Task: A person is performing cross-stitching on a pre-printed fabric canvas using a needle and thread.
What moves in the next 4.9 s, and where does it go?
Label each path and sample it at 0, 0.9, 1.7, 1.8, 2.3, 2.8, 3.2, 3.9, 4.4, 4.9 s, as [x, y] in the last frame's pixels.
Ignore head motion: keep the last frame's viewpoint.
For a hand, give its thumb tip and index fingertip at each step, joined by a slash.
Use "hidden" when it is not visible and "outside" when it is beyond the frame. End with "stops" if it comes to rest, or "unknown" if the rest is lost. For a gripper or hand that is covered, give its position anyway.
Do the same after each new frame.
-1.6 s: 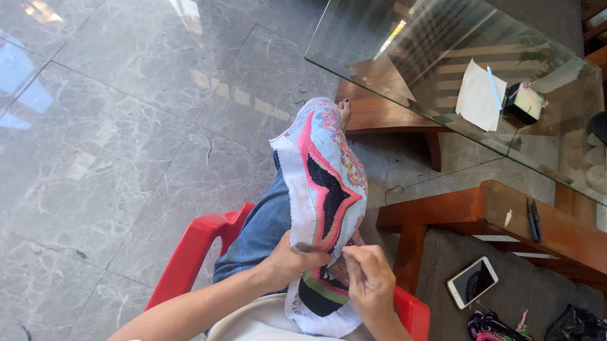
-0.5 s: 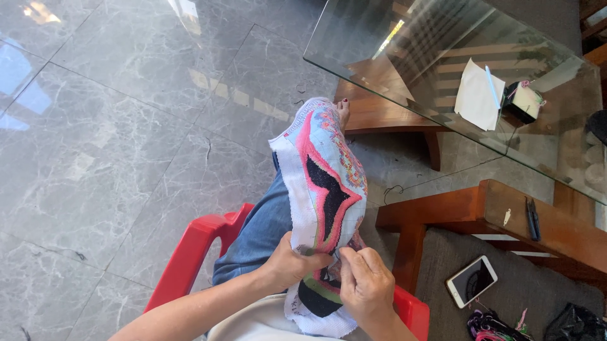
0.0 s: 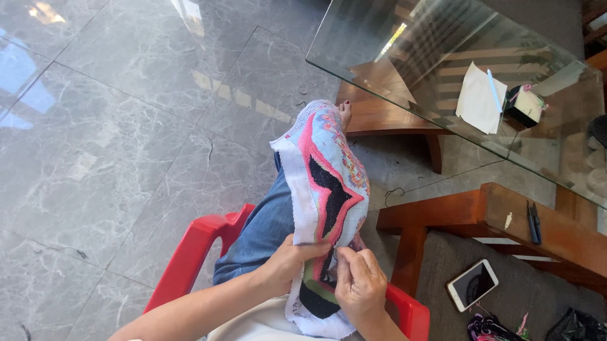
needle with black thread: [336, 250] [333, 251] [340, 250] [334, 248] [367, 206] [409, 202] [339, 243] [337, 243] [334, 244] [334, 247]
left hand: [330, 246]/[337, 237] [331, 252]/[340, 238] [337, 261]/[337, 246] [338, 261]/[336, 250] [331, 261]/[338, 246] [330, 256]/[335, 239] [332, 247]/[334, 228] [331, 247]/[336, 230] [329, 246]/[336, 233] [329, 251]/[335, 234]
right hand: [341, 256]/[341, 252] [339, 256]/[338, 253] [343, 252]/[344, 243] [339, 251]/[340, 244] [421, 165]/[420, 170] [462, 191]/[463, 186] [350, 251]/[345, 243] [348, 251]/[343, 240] [346, 250]/[339, 242] [343, 252]/[340, 246]

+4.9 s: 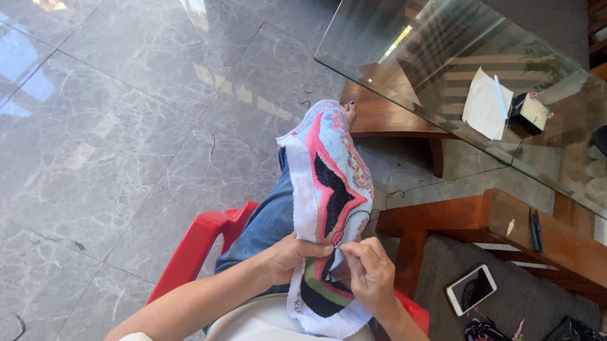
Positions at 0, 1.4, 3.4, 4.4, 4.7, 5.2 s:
right hand: [346, 252]/[344, 247] [348, 254]/[345, 257] [426, 309]/[433, 323] [349, 256]/[347, 247] stops

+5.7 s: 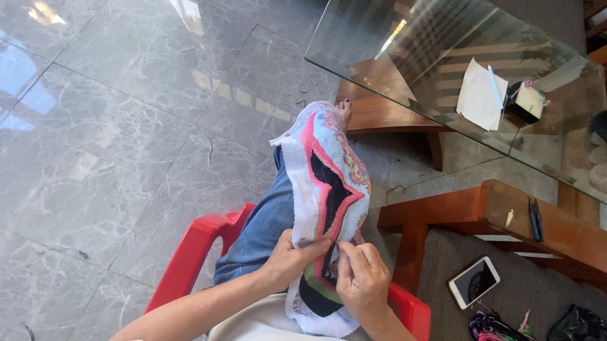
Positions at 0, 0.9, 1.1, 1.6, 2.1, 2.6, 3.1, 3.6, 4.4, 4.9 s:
needle with black thread: [337, 244] [332, 243] [331, 244] [337, 248] [333, 249] [364, 211] [440, 174] [339, 244] stops
left hand: [329, 242]/[323, 250] [329, 243]/[335, 234] [329, 244]/[334, 235] [336, 256]/[338, 234] [339, 261]/[336, 250] [333, 257]/[337, 241] [331, 255]/[334, 235] [331, 248]/[333, 225] [331, 248]/[333, 225] [331, 244]/[337, 228]
right hand: [344, 250]/[342, 243] [339, 247]/[337, 240] [339, 248]/[336, 241] [342, 249]/[341, 244] [338, 251]/[337, 247] [425, 181]/[421, 180] [497, 172]/[500, 172] [351, 251]/[343, 244] [352, 250]/[342, 240] [353, 243]/[343, 237]

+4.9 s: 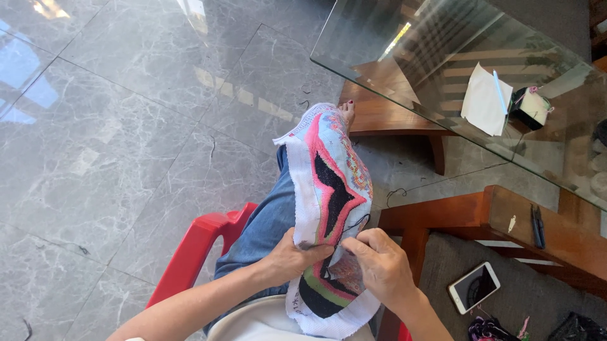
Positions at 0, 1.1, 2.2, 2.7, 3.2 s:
needle with black thread: [340, 243] [337, 247] [338, 253] [343, 255] [343, 268]
left hand: [334, 246]/[340, 230] [334, 246]/[342, 233] [335, 256]/[342, 238] [341, 264]/[340, 246] [341, 266]/[337, 260]
right hand: [356, 245]/[346, 239] [348, 254]/[343, 246] [346, 258]/[344, 251] [349, 256]/[348, 258] [352, 279]/[349, 278]

